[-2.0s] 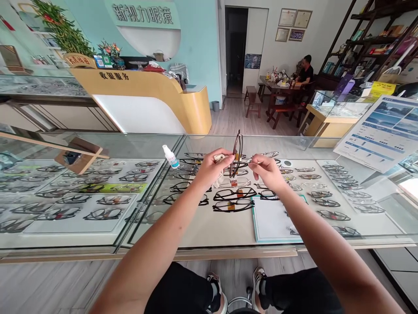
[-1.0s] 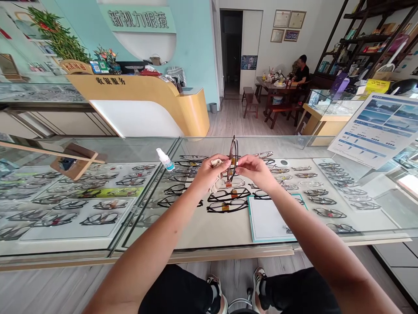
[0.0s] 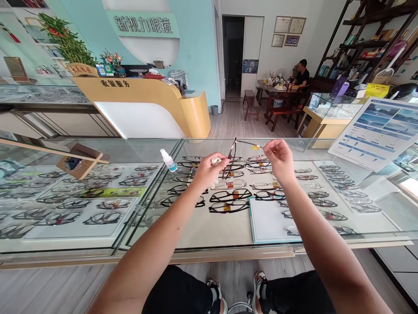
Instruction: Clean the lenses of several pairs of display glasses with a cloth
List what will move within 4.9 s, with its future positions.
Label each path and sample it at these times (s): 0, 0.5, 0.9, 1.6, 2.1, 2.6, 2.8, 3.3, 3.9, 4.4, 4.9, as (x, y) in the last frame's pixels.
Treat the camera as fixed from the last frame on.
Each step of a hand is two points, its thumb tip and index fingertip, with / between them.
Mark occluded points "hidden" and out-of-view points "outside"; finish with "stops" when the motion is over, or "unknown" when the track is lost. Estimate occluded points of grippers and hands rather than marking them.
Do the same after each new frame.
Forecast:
brown-framed glasses with yellow tag: (235, 157) (232, 155) (240, 161) (238, 161) (228, 152) (226, 151) (237, 158) (249, 155) (260, 151) (265, 149) (264, 145)
cream cleaning cloth: (215, 173) (214, 172) (221, 177) (220, 174) (214, 173) (213, 173) (220, 175) (219, 176) (201, 177) (194, 182) (193, 182)
left hand: (231, 159)/(227, 163) (230, 157)/(227, 161) (239, 164)/(234, 166) (236, 162)/(232, 165) (226, 153)/(221, 156) (224, 152)/(220, 155) (235, 161)/(231, 163) (229, 163)/(228, 157) (206, 163)/(204, 159) (206, 164)/(203, 167) (177, 154)/(156, 147)
right hand: (263, 146)/(269, 147) (256, 164)/(258, 159) (244, 166)/(246, 165) (245, 164)/(248, 162) (252, 162)/(258, 155) (253, 157)/(258, 151) (235, 171)/(235, 160) (237, 168)/(237, 164) (246, 161)/(246, 159) (250, 157)/(251, 156) (254, 155)/(252, 155)

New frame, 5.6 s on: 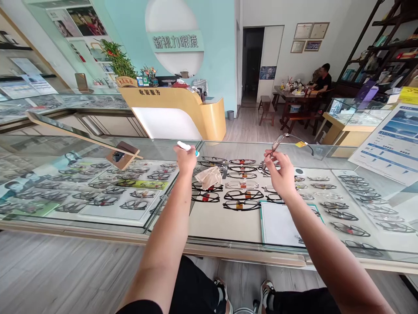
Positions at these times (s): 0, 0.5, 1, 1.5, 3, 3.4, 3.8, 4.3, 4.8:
brown-framed glasses with yellow tag: (278, 149) (265, 155) (252, 165) (248, 167) (266, 155) (269, 153) (270, 155) stops
small white spray bottle with blue label: (188, 149) (223, 153) (231, 161) (235, 165) hidden (188, 154) (189, 158) stops
left hand: (196, 145)/(188, 143) (218, 139)/(228, 149) (232, 148)/(235, 163) (237, 156)/(239, 166) unknown
right hand: (266, 158)/(264, 157) (257, 163)/(254, 163) (247, 172)/(241, 172) (246, 174)/(239, 176) (263, 159)/(257, 162) (265, 157)/(258, 157) (267, 157)/(260, 156) (266, 158)/(260, 157) (263, 160)/(257, 161)

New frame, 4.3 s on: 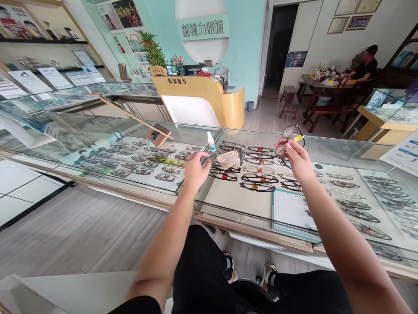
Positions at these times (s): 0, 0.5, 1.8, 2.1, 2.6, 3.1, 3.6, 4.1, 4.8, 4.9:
brown-framed glasses with yellow tag: (289, 144) (287, 143) (289, 137) (291, 136) (298, 136) (297, 136) (295, 136) (283, 144) stops
cream cleaning cloth: (229, 160) (232, 159) (269, 148) (270, 148) (273, 144) (271, 144) (262, 144) (263, 159) stops
left hand: (207, 159)/(208, 156) (232, 157)/(231, 155) (270, 134)/(263, 141) (263, 139)/(264, 145) (263, 146)/(263, 143) (262, 139)/(255, 145) (270, 143)/(254, 148) (276, 157)/(257, 157) (275, 156)/(262, 151) (275, 156)/(264, 150)
right hand: (284, 143)/(278, 143) (281, 145)/(274, 147) (288, 141)/(277, 144) (291, 139)/(280, 141) (296, 136)/(287, 137) (296, 137)/(287, 138) (292, 141)/(282, 141) (285, 153)/(275, 151) stops

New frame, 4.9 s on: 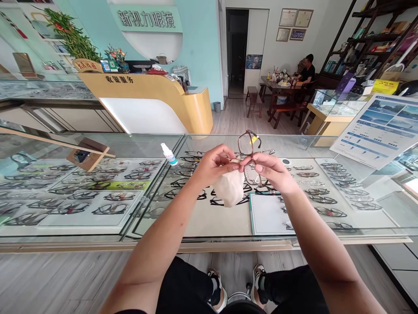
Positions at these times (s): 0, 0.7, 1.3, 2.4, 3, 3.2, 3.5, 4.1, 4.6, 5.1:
brown-framed glasses with yellow tag: (250, 156) (252, 155) (254, 152) (251, 158) (247, 163) (245, 163) (251, 159) (259, 153) (269, 146) (280, 139)
cream cleaning cloth: (229, 185) (230, 179) (235, 180) (234, 181) (234, 185) (235, 185) (238, 183) (242, 180) (248, 173) (256, 167)
left hand: (244, 168)/(233, 162) (240, 161)/(235, 159) (242, 164)/(232, 161) (244, 166)/(229, 162) (241, 168)/(231, 165) (242, 167)/(233, 165) (244, 168)/(236, 163) (247, 167)/(233, 173) (245, 164)/(235, 171) (246, 170)/(238, 175)
right hand: (253, 168)/(244, 167) (253, 165)/(244, 164) (255, 161)/(245, 160) (252, 170)/(241, 168) (253, 178)/(241, 174) (250, 178)/(239, 175) (253, 171)/(242, 168) (260, 161)/(249, 159) (273, 151)/(260, 149) (284, 140)/(270, 140)

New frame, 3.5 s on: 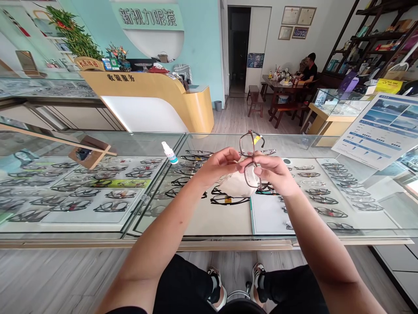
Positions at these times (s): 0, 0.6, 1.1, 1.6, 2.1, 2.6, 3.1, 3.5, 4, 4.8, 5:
brown-framed glasses with yellow tag: (251, 158) (260, 152) (270, 145) (282, 138) (282, 138) (272, 143) (257, 151) (247, 156) (243, 159) (240, 160) (239, 161)
cream cleaning cloth: (238, 182) (243, 179) (248, 172) (257, 167) (258, 166) (256, 168) (245, 179) (229, 162) (234, 156) (239, 155) (239, 156)
left hand: (244, 167)/(237, 162) (248, 167)/(234, 172) (246, 163)/(236, 170) (246, 169)/(238, 174) (248, 169)/(234, 174) (254, 177)/(244, 170) (252, 164)/(242, 169) (232, 146)/(226, 151) (234, 147)/(224, 155) (240, 152)/(230, 157) (240, 155)/(233, 152)
right hand: (253, 171)/(243, 167) (261, 161)/(250, 158) (274, 150)/(261, 148) (286, 140)/(271, 139) (286, 139)/(272, 139) (274, 146)/(261, 145) (258, 158)/(246, 156) (247, 162)/(238, 166) (241, 160)/(233, 169) (237, 163)/(232, 175) (238, 164)/(231, 176)

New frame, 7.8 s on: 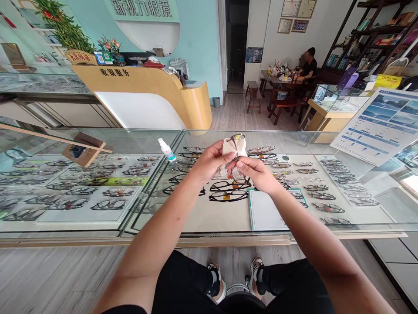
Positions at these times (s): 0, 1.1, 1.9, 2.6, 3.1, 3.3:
left hand: (237, 154)/(235, 152) (238, 153)/(230, 149) (241, 159)/(233, 156) (230, 144)/(230, 159) (234, 157)/(232, 155) (237, 160)/(234, 154)

